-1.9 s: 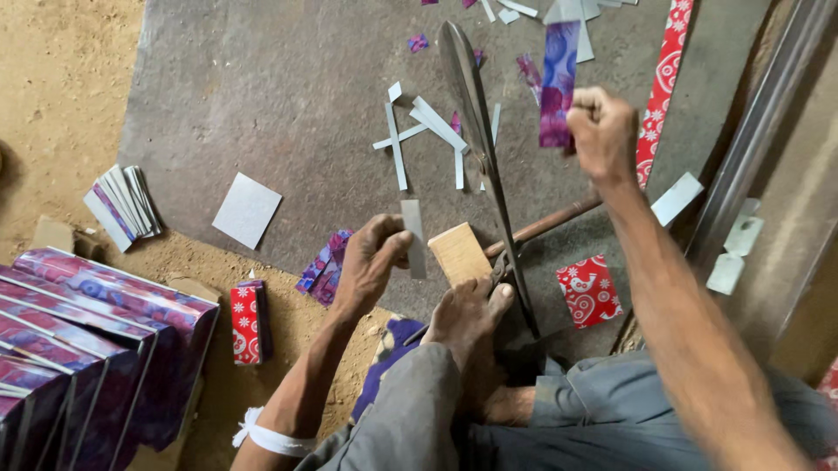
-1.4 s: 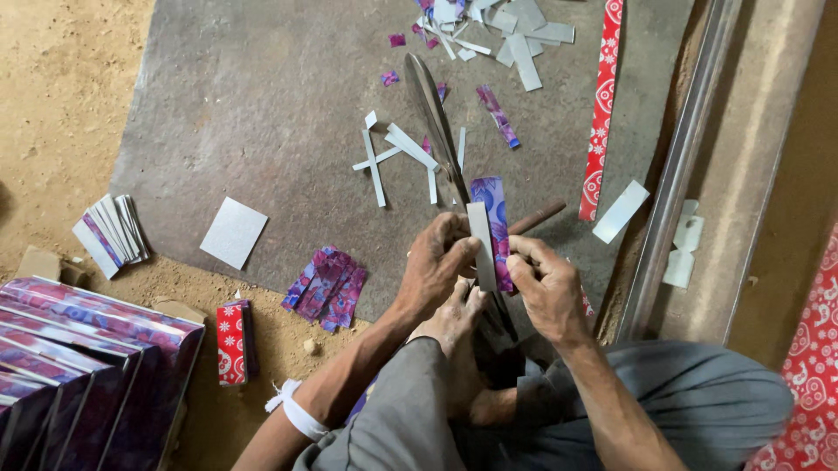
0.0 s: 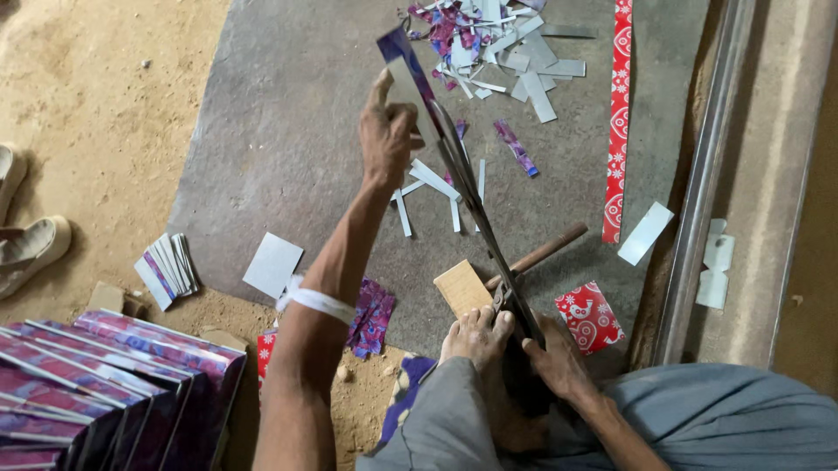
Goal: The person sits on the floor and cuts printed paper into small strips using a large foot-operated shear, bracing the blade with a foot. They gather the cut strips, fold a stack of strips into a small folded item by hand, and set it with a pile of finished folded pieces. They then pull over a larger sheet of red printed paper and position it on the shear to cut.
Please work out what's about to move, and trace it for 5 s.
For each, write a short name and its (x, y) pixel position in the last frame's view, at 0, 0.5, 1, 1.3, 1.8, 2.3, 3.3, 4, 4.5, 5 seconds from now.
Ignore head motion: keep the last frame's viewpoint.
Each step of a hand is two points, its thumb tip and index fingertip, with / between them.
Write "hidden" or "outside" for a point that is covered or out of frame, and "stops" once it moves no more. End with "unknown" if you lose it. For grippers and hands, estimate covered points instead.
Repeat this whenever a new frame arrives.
purple printed paper strip: (412, 72) (424, 105) (427, 103) (434, 138) (432, 134) hidden hidden hidden hidden hidden
grey template strip: (410, 97) (429, 133) (431, 132) (448, 173) (444, 172) (422, 159) (362, 270) (342, 315) (386, 278) (429, 238)
bunch of grey offcuts: (429, 182) (429, 182) (429, 182) (429, 182) (429, 182) (429, 182) (429, 182) (437, 131) (494, 107) (494, 107)
left hand: (406, 113)/(387, 68) (425, 143)/(407, 101) (425, 142)/(405, 100) (440, 178)/(425, 139) (439, 180)/(426, 143) (396, 166)/(417, 148) (366, 281)/(365, 283) (350, 332)/(333, 316) (389, 297)/(375, 278) (430, 254)/(418, 237)
right hand: (525, 337)/(529, 310) (522, 342)/(522, 313) (513, 315)/(512, 314) (519, 336)/(518, 310) (510, 313)/(510, 313) (517, 336)/(514, 304) (549, 263)/(555, 233) (427, 200)/(410, 180) (492, 217)/(496, 211) (514, 187)/(516, 169)

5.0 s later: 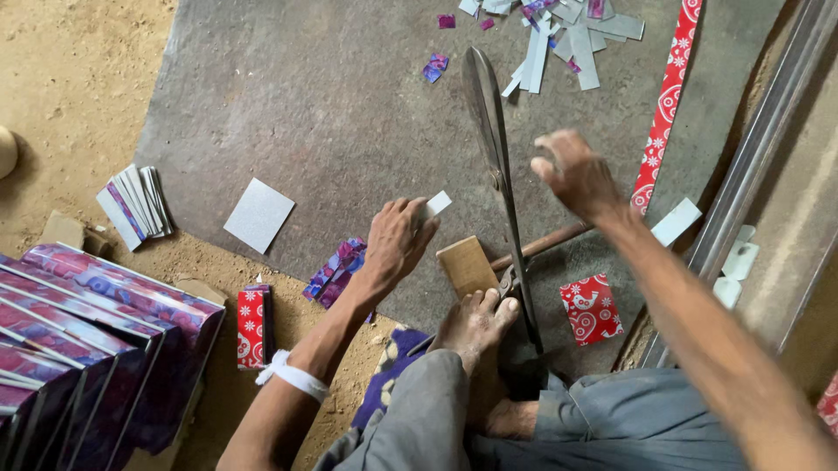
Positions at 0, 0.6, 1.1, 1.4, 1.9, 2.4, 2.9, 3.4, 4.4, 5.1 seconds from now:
large metal shears: (503, 181) (488, 169) (490, 161) (481, 152) (496, 167) (500, 175) stops
stack of purple cut strips: (335, 273) (335, 273) (335, 273) (335, 273) (335, 273) (374, 259) (381, 267) (379, 270) hidden (385, 296)
left hand: (433, 223)/(422, 201) (484, 301)/(490, 276) (499, 302)/(501, 281) (485, 303)/(480, 273) (348, 267)/(317, 236) (311, 412)/(294, 386) (372, 266)/(363, 248) (370, 282)/(360, 266) (391, 314)/(384, 294) (374, 298)/(373, 292)
right hand: (536, 160)/(541, 139) (510, 301)/(513, 283) (501, 279)/(504, 271) (495, 271)/(510, 262) (512, 267)/(523, 268) (565, 296)/(584, 275) (475, 349)/(471, 317) (447, 321)/(452, 304) (397, 296)/(380, 270) (397, 286)/(397, 281)

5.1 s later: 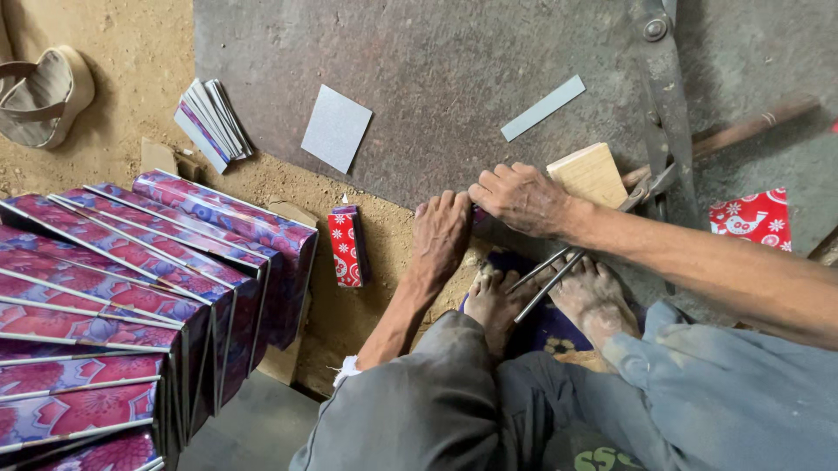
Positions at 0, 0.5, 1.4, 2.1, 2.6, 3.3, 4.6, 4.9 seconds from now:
stack of purple cut strips: (479, 217) (470, 204) (428, 209) (438, 184) (445, 180) (452, 165) (466, 183) (469, 181)
left hand: (464, 214)/(462, 206) (448, 195)/(445, 175) (420, 209)/(438, 197) (427, 161)/(452, 148) (403, 112)/(411, 80) (449, 138)/(431, 102) (431, 135)/(443, 122) (448, 135)/(451, 116)
right hand: (491, 202)/(491, 197) (485, 177)/(479, 166) (505, 203)/(493, 183) (460, 224)/(454, 174) (469, 241)/(459, 172) (472, 226)/(480, 184) (491, 240)/(490, 189) (499, 234)/(500, 187)

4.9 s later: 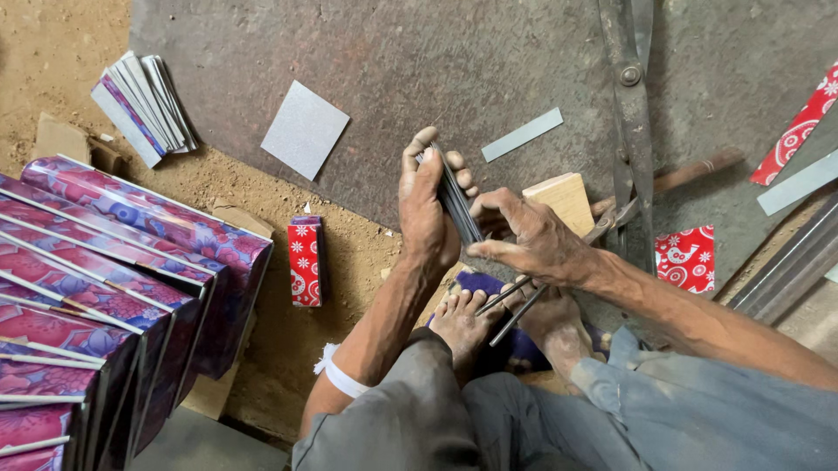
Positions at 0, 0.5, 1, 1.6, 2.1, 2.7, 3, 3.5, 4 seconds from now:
stack of purple cut strips: (454, 200) (471, 194) (475, 222) (475, 219) (477, 217) stops
left hand: (430, 150)/(432, 132) (463, 175)/(451, 142) (469, 205)/(462, 169) (469, 205)/(460, 165) stops
right hand: (475, 255)/(480, 208) (484, 241)/(488, 213) (501, 256)/(496, 227) (504, 249)/(497, 222) (502, 246)/(497, 217) (496, 253)/(490, 210) (498, 249)/(489, 209) stops

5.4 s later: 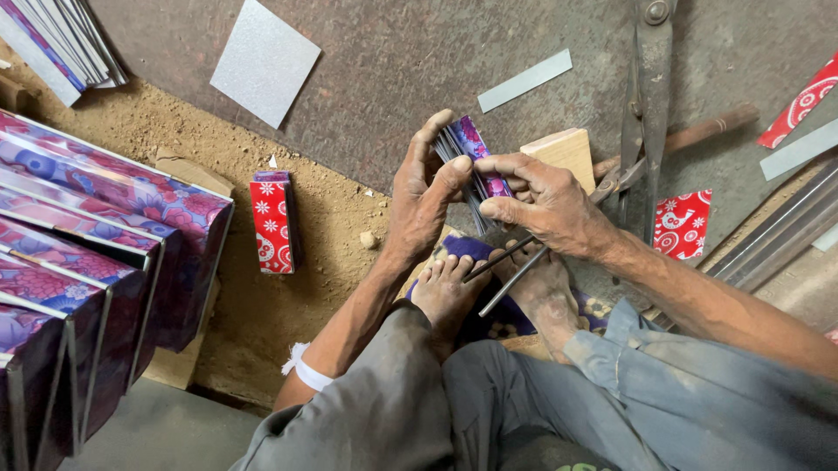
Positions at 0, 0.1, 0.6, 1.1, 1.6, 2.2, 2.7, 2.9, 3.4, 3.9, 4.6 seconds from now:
right hand: (490, 210)/(481, 168) (491, 210)/(482, 168) (490, 207)/(480, 167) (489, 207)/(479, 168) (489, 206)/(479, 168) (499, 195)/(487, 151) (485, 217)/(481, 171) (486, 215)/(479, 169) (487, 213)/(479, 170) stops

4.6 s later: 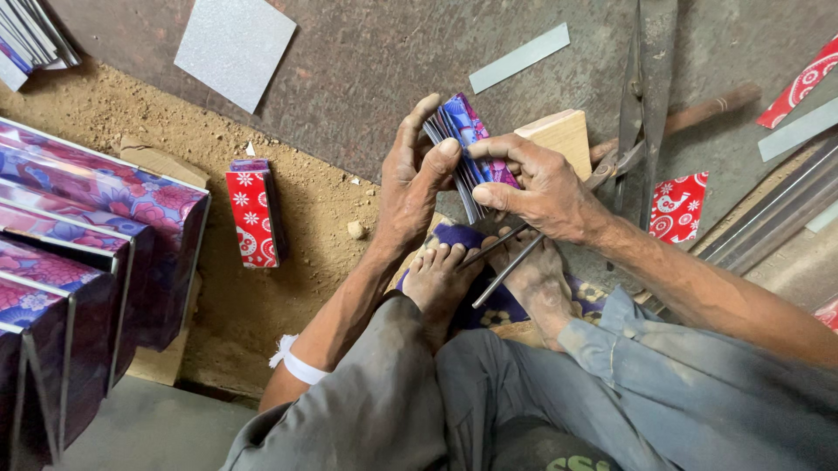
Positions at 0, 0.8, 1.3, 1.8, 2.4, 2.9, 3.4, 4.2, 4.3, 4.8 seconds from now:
stack of purple cut strips: (470, 152) (474, 150) (472, 152) (474, 151) (461, 145) (477, 12) (493, 8) stops
small purple strip with grey back: hidden hidden hidden hidden hidden (437, 167) (431, 160) (473, 178) (474, 183) (488, 190)
left hand: (449, 145)/(435, 101) (457, 144)/(439, 102) (449, 141)/(438, 101) (450, 143)/(439, 103) (450, 138)/(428, 96) (425, 131)/(413, 92) (421, 125)/(409, 96) (469, 160)/(471, 152) (478, 164)/(478, 162) (474, 186)/(487, 168)
right hand: (481, 195)/(472, 155) (475, 206)/(474, 143) (475, 204)/(473, 144) (478, 201)/(473, 144) (479, 179)/(477, 109) (507, 38)/outside (459, 147)/(463, 108) (485, 236)/(465, 146) (489, 239)/(455, 151) (501, 238)/(494, 137)

